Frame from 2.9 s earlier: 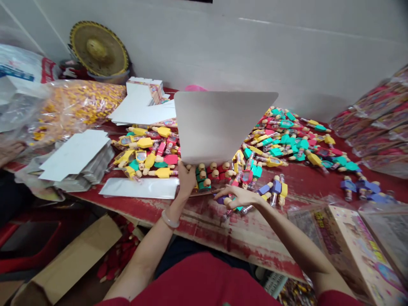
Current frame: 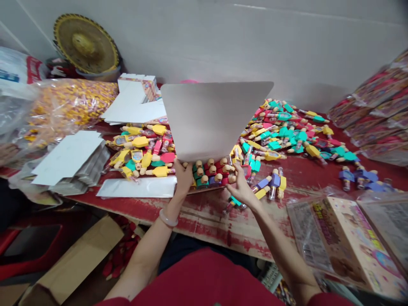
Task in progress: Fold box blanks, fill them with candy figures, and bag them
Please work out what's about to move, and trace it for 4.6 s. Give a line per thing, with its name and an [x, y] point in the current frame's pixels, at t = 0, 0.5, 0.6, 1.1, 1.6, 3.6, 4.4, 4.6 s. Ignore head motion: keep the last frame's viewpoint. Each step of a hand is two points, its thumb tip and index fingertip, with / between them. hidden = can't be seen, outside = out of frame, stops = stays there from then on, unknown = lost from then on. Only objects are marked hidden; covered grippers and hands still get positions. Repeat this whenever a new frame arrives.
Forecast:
printed candy display box: [209, 173] [203, 172] [204, 172] [204, 177] [204, 170] [202, 171] [202, 170] [213, 189]
left hand: [189, 164]/[184, 161] [192, 145]/[187, 145] [177, 135]/[183, 138] [180, 200]/[178, 198] [181, 182]/[182, 180] [182, 183]/[183, 181] [196, 158]/[193, 151] [207, 195]/[197, 185]
right hand: [227, 181]/[230, 163] [211, 174]/[227, 155] [226, 170]/[230, 156] [222, 198]/[221, 194] [223, 187]/[223, 183] [230, 169]/[225, 153] [207, 156]/[209, 147] [207, 154]/[212, 142]

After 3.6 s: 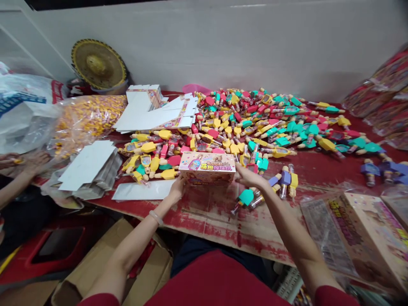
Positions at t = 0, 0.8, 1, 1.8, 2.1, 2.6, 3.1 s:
printed candy display box: [207, 171] [207, 169] [219, 188] [236, 199] stops
clear plastic bag: [144, 190] [144, 190] [144, 190] [144, 190] [146, 193] [171, 170] [171, 172]
left hand: [189, 183]/[190, 181] [200, 158]/[197, 151] [213, 193]/[203, 184] [173, 179]/[171, 180] [172, 186]/[170, 187] [174, 143]/[171, 152] [198, 137]/[189, 144]
right hand: [235, 167]/[229, 152] [211, 155]/[213, 146] [211, 153]/[215, 141] [189, 194]/[194, 185] [190, 192]/[195, 186] [201, 173]/[188, 156] [214, 172]/[187, 175]

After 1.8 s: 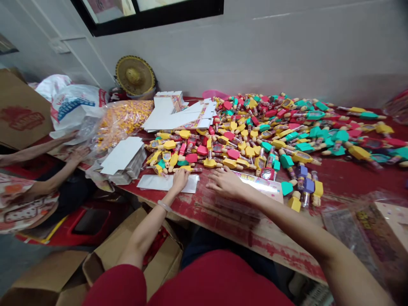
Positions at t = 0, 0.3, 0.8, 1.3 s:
clear plastic bag: [166, 183] [166, 183] [191, 161] [194, 158]
left hand: [189, 174]/[187, 175] [187, 181]/[186, 181] [194, 139]/[191, 148] [217, 134]/[208, 141]
right hand: [204, 185]/[209, 180] [205, 185]/[209, 181] [216, 169]/[206, 151] [229, 168]/[204, 168]

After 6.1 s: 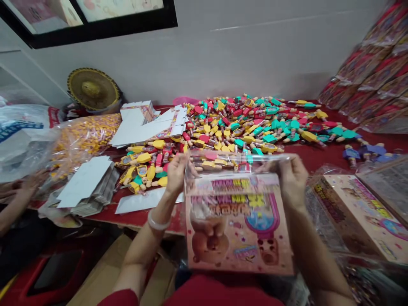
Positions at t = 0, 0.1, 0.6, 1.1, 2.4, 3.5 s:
printed candy display box: [237, 224] [234, 203] [215, 184] stops
clear plastic bag: [237, 208] [233, 190] [216, 191] [216, 195] [216, 194] [216, 190]
left hand: [182, 150]/[184, 157] [178, 152]/[179, 159] [198, 221]/[198, 223] [183, 223]/[186, 234] [192, 224]/[192, 240] [181, 217]/[197, 212]
right hand: [282, 157]/[274, 163] [286, 156]/[279, 161] [249, 219]/[243, 222] [204, 234]/[202, 234] [194, 238]/[192, 238] unknown

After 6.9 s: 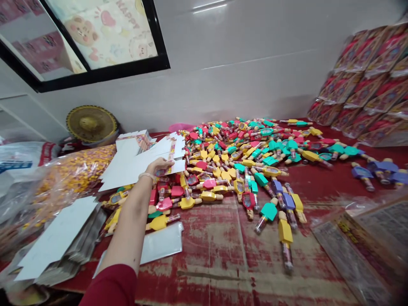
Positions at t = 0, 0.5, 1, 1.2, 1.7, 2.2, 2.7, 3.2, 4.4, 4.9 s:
printed box blank with tall lid: [150, 162] [329, 204] outside outside [214, 285] [245, 237] [247, 261] outside [211, 214] [217, 201]
left hand: [176, 162]/[168, 162] [292, 221]/[292, 221] [215, 278]/[220, 273] [203, 274]/[206, 265] [212, 240]/[215, 231] [163, 269]/[155, 248] [207, 219]/[198, 202] [183, 230]/[197, 201] [250, 263]/[231, 223] [237, 224]/[231, 217]

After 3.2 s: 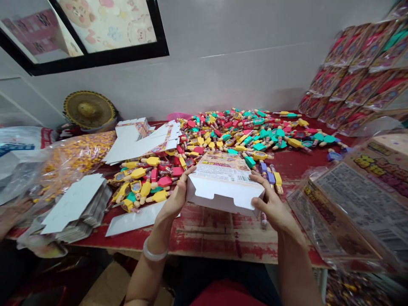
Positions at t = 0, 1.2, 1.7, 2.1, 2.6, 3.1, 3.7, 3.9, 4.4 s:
printed box blank with tall lid: [223, 180] [204, 176] [209, 170] [206, 166] stops
pink and white cardboard insert: [75, 202] [75, 202] [75, 202] [75, 202] [75, 199] [92, 177] [213, 214] [212, 220] [219, 211]
left hand: [182, 180]/[193, 168] [235, 221]/[222, 194] [227, 196]/[222, 191] [107, 185]/[96, 192] [92, 200]/[87, 200] [87, 185]/[83, 186] [209, 205]/[213, 204] [209, 207]/[215, 214] [203, 207]/[193, 195]
right hand: [249, 196]/[248, 178] [251, 196]/[256, 190] [228, 202]/[223, 195] [239, 212]/[236, 208] [235, 209]/[232, 206] [239, 211]/[237, 209] [224, 197]/[220, 200] [221, 198]/[213, 203] [236, 193]/[242, 192]

